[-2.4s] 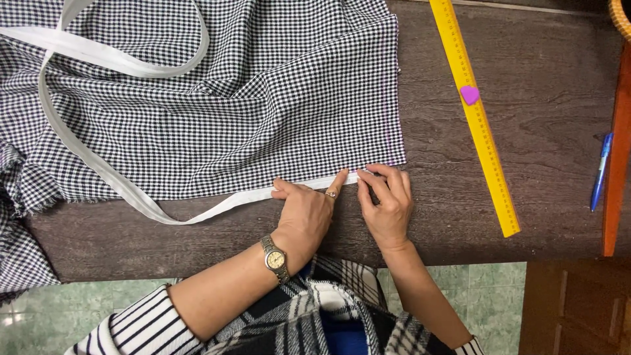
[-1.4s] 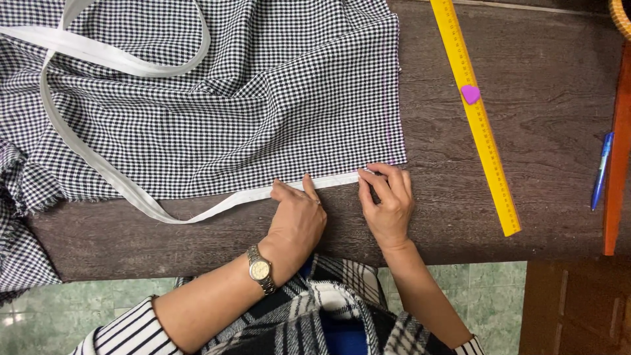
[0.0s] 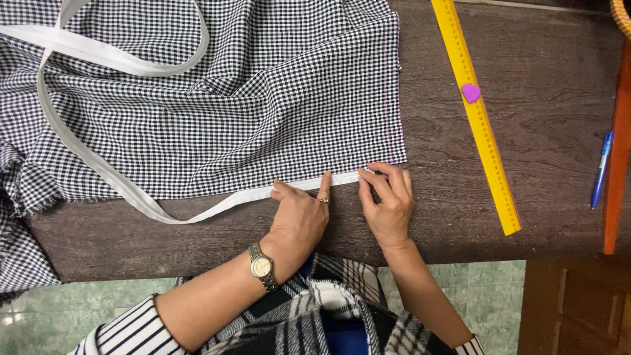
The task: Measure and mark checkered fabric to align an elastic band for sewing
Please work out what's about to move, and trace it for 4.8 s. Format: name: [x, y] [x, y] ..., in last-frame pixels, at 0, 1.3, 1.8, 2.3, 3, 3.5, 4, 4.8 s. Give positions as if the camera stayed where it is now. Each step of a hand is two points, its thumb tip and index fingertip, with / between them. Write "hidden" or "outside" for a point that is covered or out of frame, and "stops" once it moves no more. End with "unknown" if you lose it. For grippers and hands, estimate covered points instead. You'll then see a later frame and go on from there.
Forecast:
left hand: [310, 206]/[325, 175] [311, 205]/[330, 178] [311, 204]/[331, 177] [309, 204]/[326, 176] [300, 206]/[308, 181] [304, 218]/[292, 184] [310, 241]/[284, 248] [308, 241]/[283, 247]
right hand: [362, 177]/[360, 172] [365, 176]/[365, 172] [358, 177]/[356, 173] [358, 177]/[352, 171] [359, 179]/[354, 174] [403, 185]/[398, 178] [405, 196]/[399, 189] [401, 195]/[396, 188]

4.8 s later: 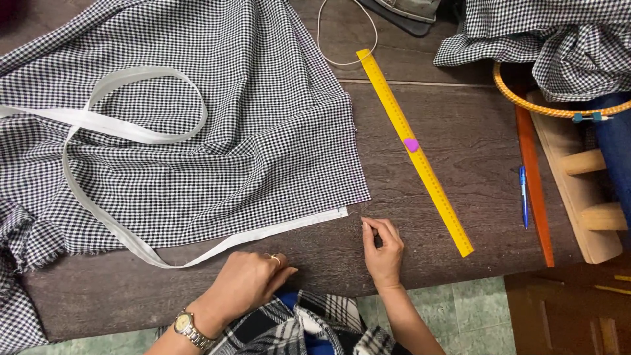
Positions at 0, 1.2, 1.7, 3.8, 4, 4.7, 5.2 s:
purple tailor's chalk: [411, 145] [411, 145] [411, 145] [411, 145] [411, 145] [413, 142] [441, 168]
left hand: [293, 270]/[271, 278] [290, 270]/[267, 278] [290, 269]/[266, 279] [356, 233]/[311, 279] [294, 275]/[314, 260] [311, 276]/[311, 268] [433, 214]/[414, 203]
right hand: [366, 224]/[362, 219] [365, 225]/[359, 221] [363, 225]/[359, 220] [366, 224]/[361, 220] [401, 196]/[397, 192] [408, 142]/[421, 141] [440, 167]/[441, 166]

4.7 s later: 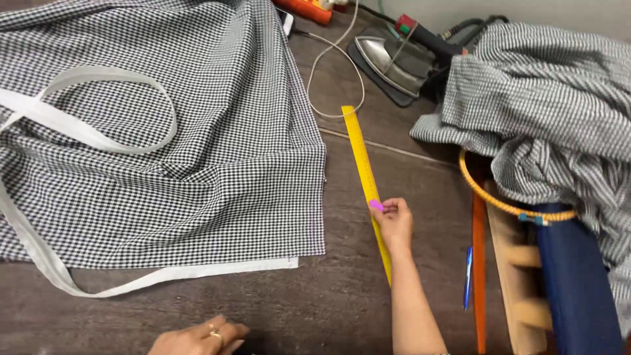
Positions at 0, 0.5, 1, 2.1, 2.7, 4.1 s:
yellow ruler: [373, 202] [373, 202] [378, 227] outside outside [272, 352]
purple tailor's chalk: [377, 206] [399, 237] [399, 255] [323, 273] [323, 254] [300, 211]
left hand: [241, 334]/[244, 324] [380, 284]/[365, 267] [386, 281]/[384, 273] outside [312, 329]/[297, 315] [278, 331]/[262, 324]
right hand: [372, 205]/[383, 207] [397, 236]/[398, 235] [402, 255]/[400, 250] [325, 272]/[325, 265] [327, 254]/[325, 246] [303, 211]/[296, 200]

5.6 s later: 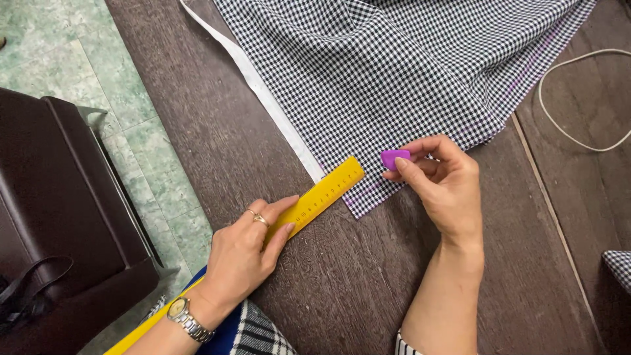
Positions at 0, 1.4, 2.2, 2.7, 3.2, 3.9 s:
yellow ruler: [246, 251] [255, 245] [256, 242] [257, 241] [259, 240] [266, 234]
purple tailor's chalk: [395, 159] [402, 166] stops
left hand: [289, 227]/[293, 198] [300, 222]/[304, 195] [306, 220]/[312, 195] stops
right hand: [398, 161]/[404, 153] [401, 169]/[411, 162] [400, 172]/[406, 163] [403, 173]/[409, 164] [402, 173]/[409, 164] [400, 173]/[412, 173]

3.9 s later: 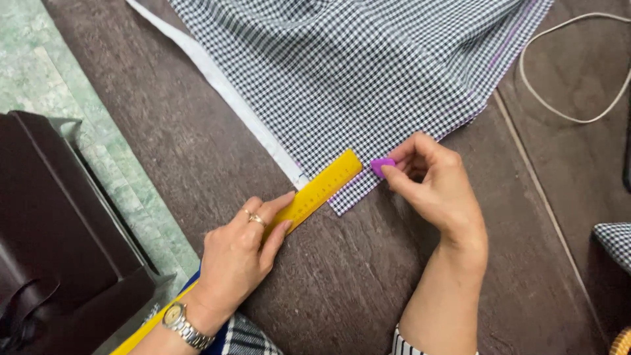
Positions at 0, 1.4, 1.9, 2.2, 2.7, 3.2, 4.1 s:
yellow ruler: [242, 247] [260, 237] [250, 224] [247, 224] [244, 224] [231, 216] [145, 279]
purple tailor's chalk: [383, 167] [377, 168] [375, 160] [370, 161] [380, 166] [358, 145] [489, 121]
left hand: [285, 225]/[288, 196] [289, 224]/[289, 194] [275, 212]/[274, 182] [276, 211]/[277, 180] [276, 209]/[277, 178] [264, 197]/[265, 167] [292, 253]/[294, 228]
right hand: [378, 169]/[390, 168] [377, 173]/[381, 174] [371, 160]/[378, 162] [368, 161]/[373, 164] [377, 166]/[380, 168] [357, 145]/[357, 143] [493, 125]/[499, 126]

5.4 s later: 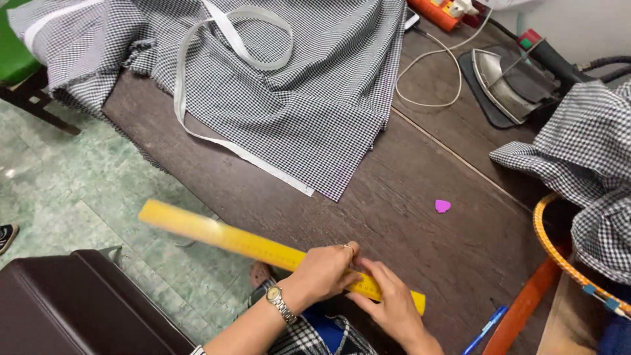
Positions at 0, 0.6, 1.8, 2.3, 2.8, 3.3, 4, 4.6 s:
yellow ruler: [281, 256] [421, 215] [409, 189] stops
left hand: [359, 278]/[350, 263] [264, 176]/[265, 175] [304, 159]/[307, 156] [304, 160]/[310, 153] [306, 159]/[312, 151] [307, 157]/[313, 149] stops
right hand: [349, 299]/[357, 263] [403, 257]/[421, 257] [348, 179]/[350, 172] [347, 175]/[350, 169] [338, 169]/[343, 160] stops

